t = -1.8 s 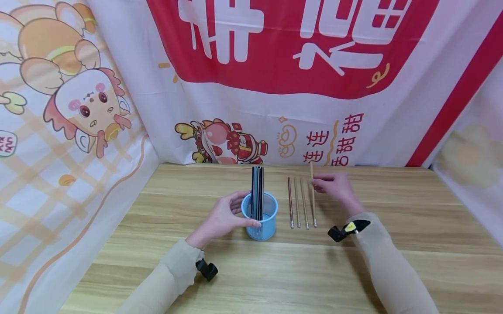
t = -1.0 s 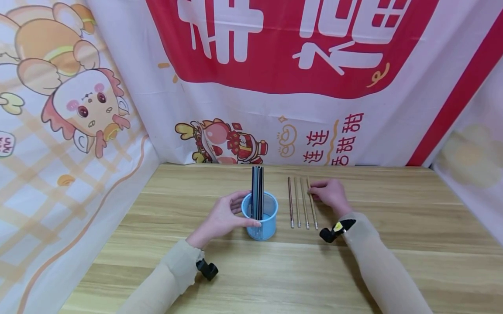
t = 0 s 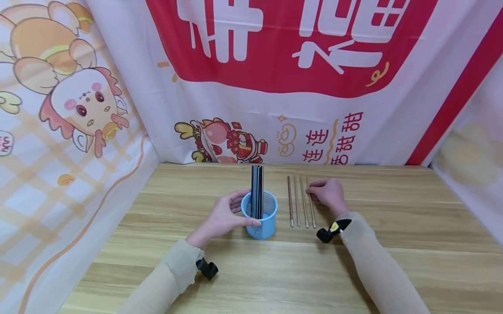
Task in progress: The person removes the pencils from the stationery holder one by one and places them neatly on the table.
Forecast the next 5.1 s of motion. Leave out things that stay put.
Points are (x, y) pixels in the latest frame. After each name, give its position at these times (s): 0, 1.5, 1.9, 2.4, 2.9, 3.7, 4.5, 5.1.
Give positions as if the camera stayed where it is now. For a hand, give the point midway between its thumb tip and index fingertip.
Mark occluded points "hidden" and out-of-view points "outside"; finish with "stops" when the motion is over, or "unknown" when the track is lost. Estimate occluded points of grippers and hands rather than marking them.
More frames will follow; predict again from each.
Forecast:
black striped pencil: hidden hidden hidden (261, 193) (262, 193) (267, 186) (292, 162) (311, 163)
right hand: (304, 187) (272, 174) (260, 183) (258, 185) (258, 184) (264, 174) (293, 148) (311, 148)

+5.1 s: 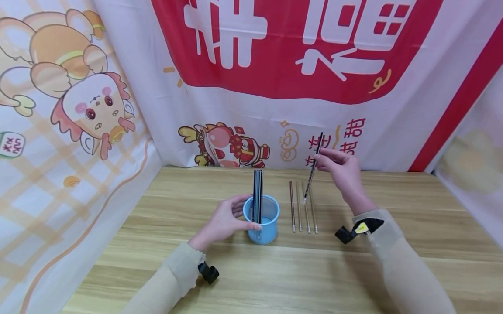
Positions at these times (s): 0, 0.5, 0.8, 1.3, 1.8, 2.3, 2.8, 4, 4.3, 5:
black striped pencil: (314, 167) (319, 178) (321, 192) (322, 203) (323, 208) (321, 208) stops
right hand: (313, 153) (318, 164) (318, 177) (317, 187) (315, 193) (315, 192) (315, 191) (286, 165) (273, 170) (261, 186)

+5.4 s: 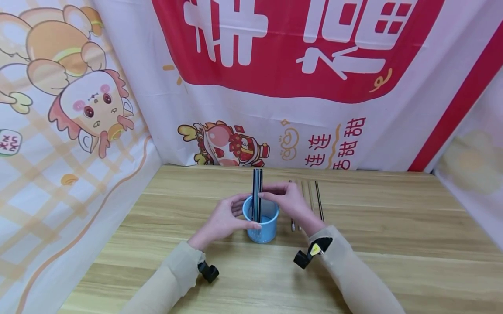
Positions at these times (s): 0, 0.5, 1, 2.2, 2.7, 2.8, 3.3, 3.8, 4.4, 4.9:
black pencil: (260, 195) (262, 195) (263, 193) (291, 172) (310, 166) (313, 167) (328, 164) (330, 188) (331, 202) (330, 206)
right hand: (256, 190) (258, 189) (259, 186) (291, 161) (310, 155) (313, 154) (326, 151) (325, 172) (323, 188) (322, 192)

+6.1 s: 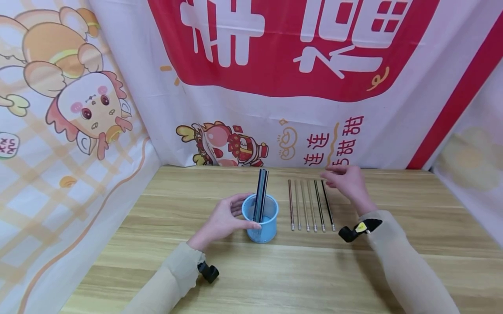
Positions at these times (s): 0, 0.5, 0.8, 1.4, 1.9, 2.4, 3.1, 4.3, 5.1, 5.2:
black striped pencil: hidden hidden hidden hidden (263, 195) (265, 193) (269, 189) (296, 170) (317, 178) (320, 179)
right hand: (319, 170) (294, 165) (277, 174) (264, 184) (261, 185) (263, 182) (268, 175) (301, 152) (319, 160) (323, 161)

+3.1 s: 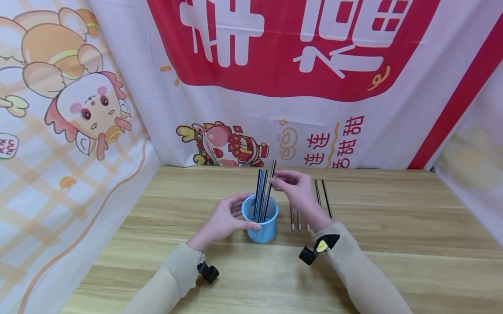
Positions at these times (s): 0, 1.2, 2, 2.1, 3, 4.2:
black striped pencil: (269, 189) (296, 171) (316, 178) (319, 180) (341, 196) (342, 205)
right hand: (268, 176) (301, 153) (320, 160) (323, 161) (341, 173) (335, 186)

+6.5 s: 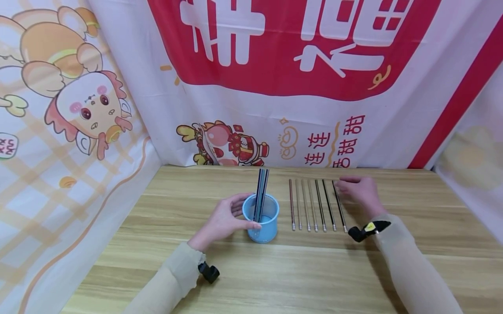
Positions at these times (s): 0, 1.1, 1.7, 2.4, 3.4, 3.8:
dark blue pencil: hidden hidden (264, 194) (265, 195) (293, 174) (315, 162)
right hand: (334, 179) (276, 182) (262, 185) (263, 186) (297, 159) (321, 148)

